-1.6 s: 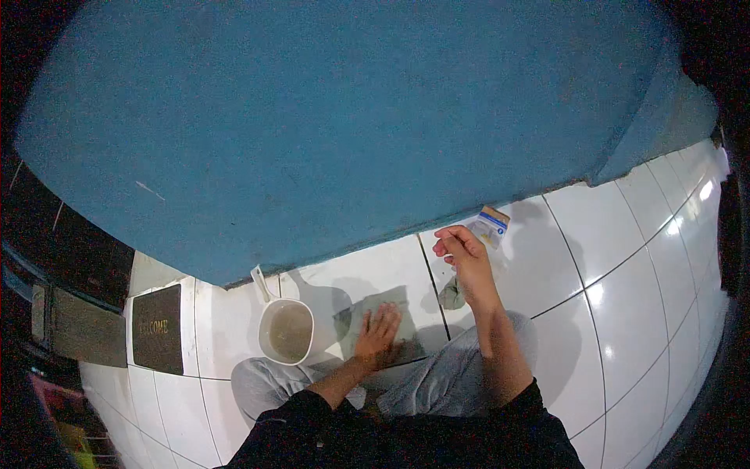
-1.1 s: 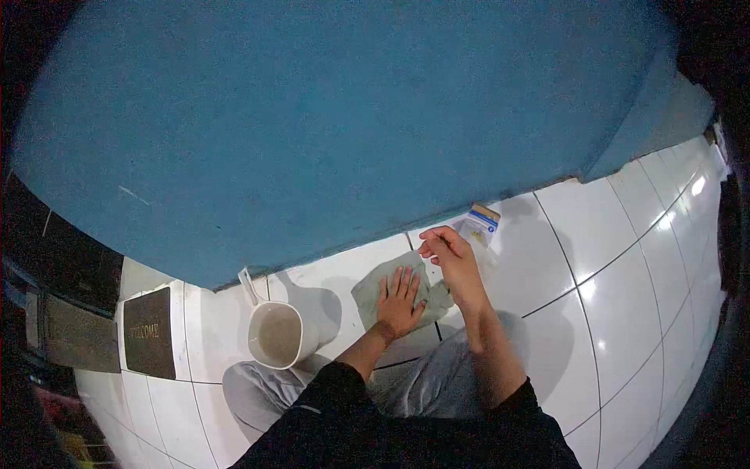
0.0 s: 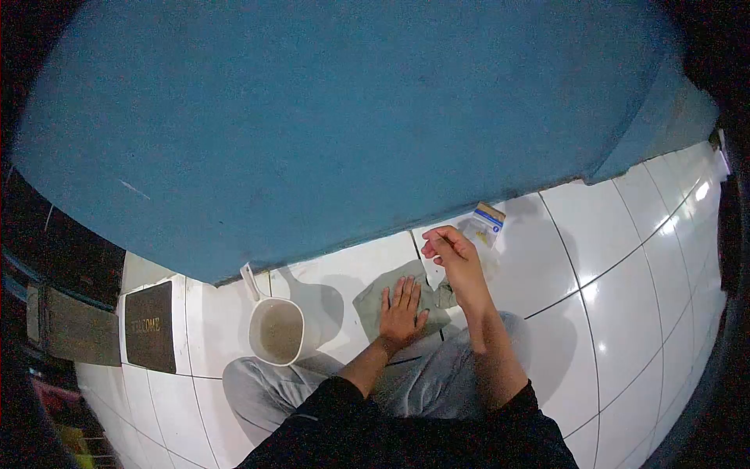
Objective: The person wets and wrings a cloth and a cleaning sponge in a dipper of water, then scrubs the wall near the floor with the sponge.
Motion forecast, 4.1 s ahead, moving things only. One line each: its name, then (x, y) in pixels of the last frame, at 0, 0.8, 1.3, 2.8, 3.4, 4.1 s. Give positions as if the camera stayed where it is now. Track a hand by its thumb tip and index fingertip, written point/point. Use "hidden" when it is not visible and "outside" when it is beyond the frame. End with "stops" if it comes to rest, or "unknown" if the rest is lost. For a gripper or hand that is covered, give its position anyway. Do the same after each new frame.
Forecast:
grey-green cloth: hidden (398, 295) hidden (392, 277) (351, 298) (377, 336)

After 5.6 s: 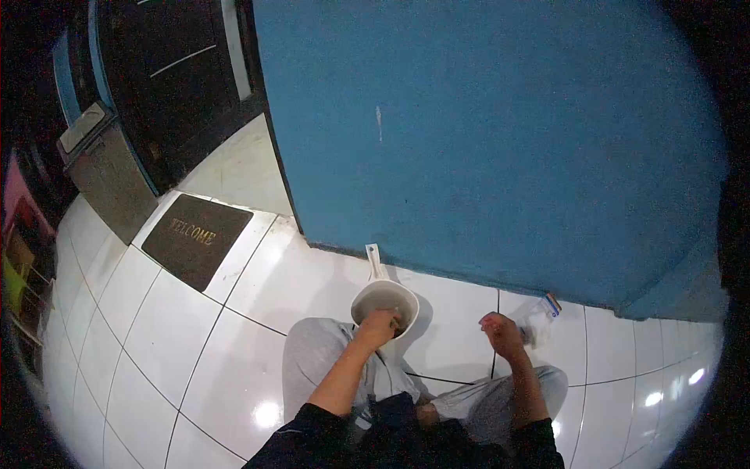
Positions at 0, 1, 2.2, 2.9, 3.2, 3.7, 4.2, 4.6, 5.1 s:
grey-green cloth: (396, 321) (392, 294) hidden hidden hidden hidden (386, 300) stops
left hand: (393, 327)/(397, 318) (376, 290)/(373, 282) (379, 298)/(377, 293) (378, 298)/(375, 293) (378, 298)/(375, 294) (377, 297)/(374, 293) (378, 307)/(375, 303) (377, 317)/(377, 319) (378, 310)/(376, 312)
right hand: (486, 323)/(485, 324) (397, 301)/(401, 288) (372, 322)/(379, 297) (370, 324)/(376, 297) (366, 324)/(374, 311) (370, 327)/(374, 304) (388, 311)/(389, 303) (387, 326)/(388, 316) (380, 297)/(387, 297)

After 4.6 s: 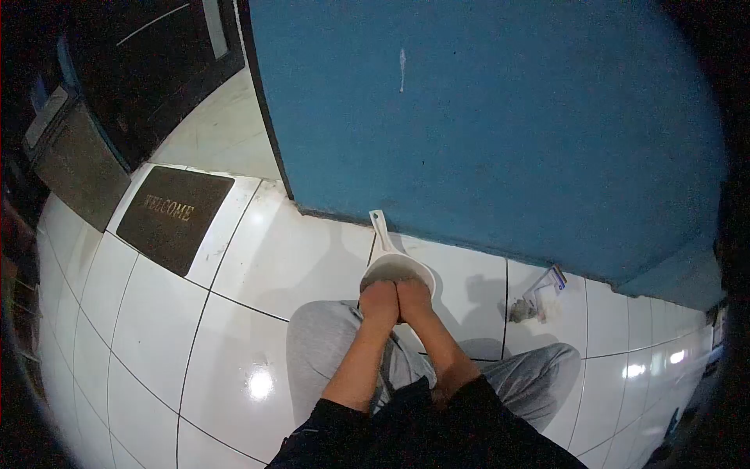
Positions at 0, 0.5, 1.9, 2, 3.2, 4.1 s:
grey-green cloth: (399, 277) (402, 280) (393, 282) (392, 280) (353, 261) (300, 266)
left hand: (388, 295)/(387, 296) (390, 288)/(386, 289) (397, 283)/(391, 284) (395, 276)/(391, 275) (360, 263)/(346, 253) (298, 269)/(300, 266)
right hand: (398, 303)/(398, 292) (394, 274)/(401, 273) (395, 274)/(398, 285) (395, 274)/(397, 284) (529, 291)/(534, 280) (515, 319)/(523, 301)

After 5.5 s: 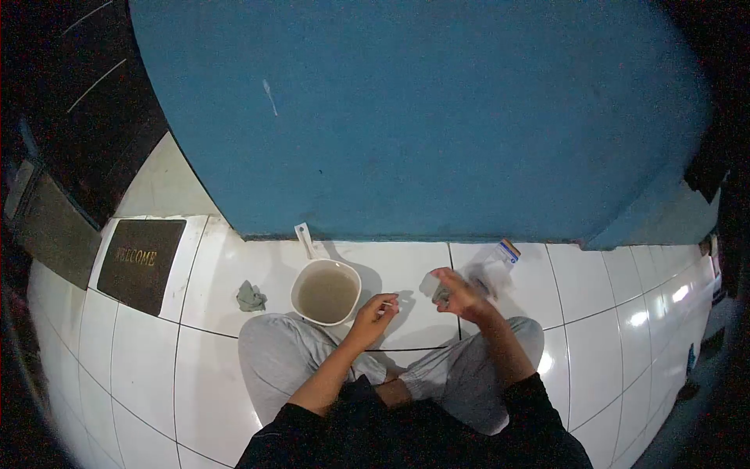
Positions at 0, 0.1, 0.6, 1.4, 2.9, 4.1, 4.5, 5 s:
grey-green cloth: (443, 295) (422, 313) (409, 310) (340, 282) hidden hidden hidden (325, 288)
small white sponge: (429, 284) (405, 299) (392, 297) hidden hidden hidden hidden hidden
left hand: (396, 312)/(395, 298) (404, 316)/(396, 291) (395, 308)/(389, 284) (328, 300)/(320, 284) (327, 301)/(325, 299) (326, 302)/(322, 297) (330, 303)/(326, 298) (321, 295)/(313, 276)
right hand: (443, 281)/(432, 276) (415, 291)/(411, 291) (405, 290)/(397, 287) (342, 289)/(350, 274) (331, 297)/(332, 292) (336, 300)/(338, 296) (332, 295)/(333, 292) (328, 285)/(326, 277)

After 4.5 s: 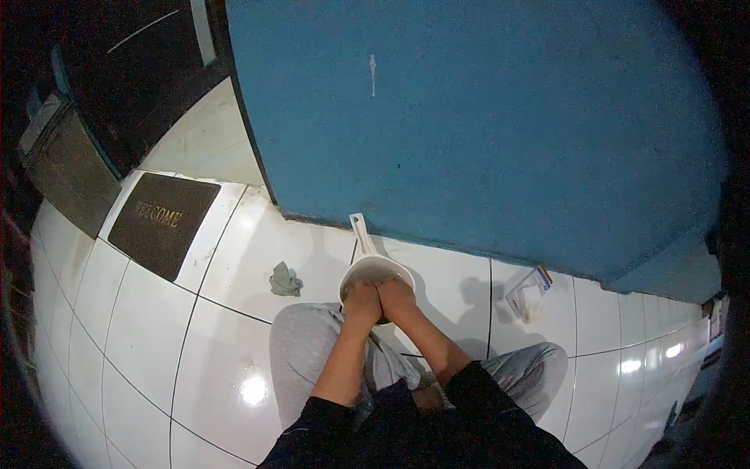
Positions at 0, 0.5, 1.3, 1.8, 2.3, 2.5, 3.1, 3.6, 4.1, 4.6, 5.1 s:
grey-green cloth: hidden (379, 286) (379, 286) (384, 284) (401, 274) (411, 269) (402, 279) (475, 284) (475, 282) (475, 279) (470, 340)
small white sponge: hidden hidden hidden (362, 268) (349, 263) (351, 263) (358, 266) (387, 267) (395, 269) (391, 268) (408, 278)
left hand: (375, 301)/(370, 295) (372, 292)/(368, 271) (368, 281)/(362, 269) (359, 267)/(358, 258) (341, 258)/(340, 249) (344, 256)/(338, 249) (357, 256)/(353, 253) (388, 267)/(379, 255) (395, 269)/(386, 258) (388, 266)/(383, 257) (411, 284)/(403, 265)
right hand: (380, 293)/(380, 291) (382, 283)/(380, 274) (372, 280)/(380, 286) (376, 275)/(387, 293) (396, 261)/(391, 276) (404, 258)/(395, 279) (386, 274)/(394, 278) (431, 261)/(447, 268) (440, 282)/(451, 262) (453, 272)/(457, 253) (459, 335)/(467, 330)

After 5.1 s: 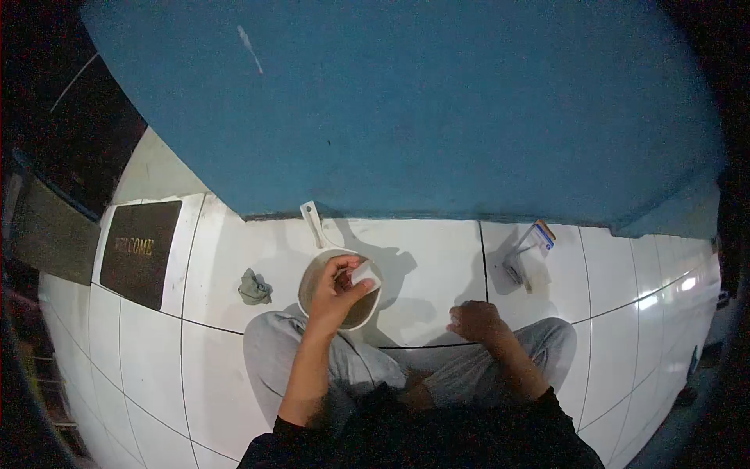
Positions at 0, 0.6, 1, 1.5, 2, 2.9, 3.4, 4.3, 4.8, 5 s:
grey-green cloth: (420, 379) (438, 403) (444, 411) hidden hidden hidden hidden (486, 292) (456, 315) (440, 325)
small white sponge: (364, 277) (394, 303) (393, 311) (395, 308) (396, 309) (397, 311) (391, 303) (443, 309) (465, 291) (461, 282)
left hand: (368, 284)/(356, 261) (403, 312)/(394, 292) (404, 318)/(397, 298) (404, 315)/(396, 296) (404, 316)/(397, 296) (407, 318)/(399, 297) (401, 308)/(390, 290) (446, 320)/(446, 299) (458, 318)/(447, 294) (435, 325)/(435, 312)
right hand: (447, 323)/(456, 315) (422, 427)/(404, 416) (441, 414)/(432, 406) unknown

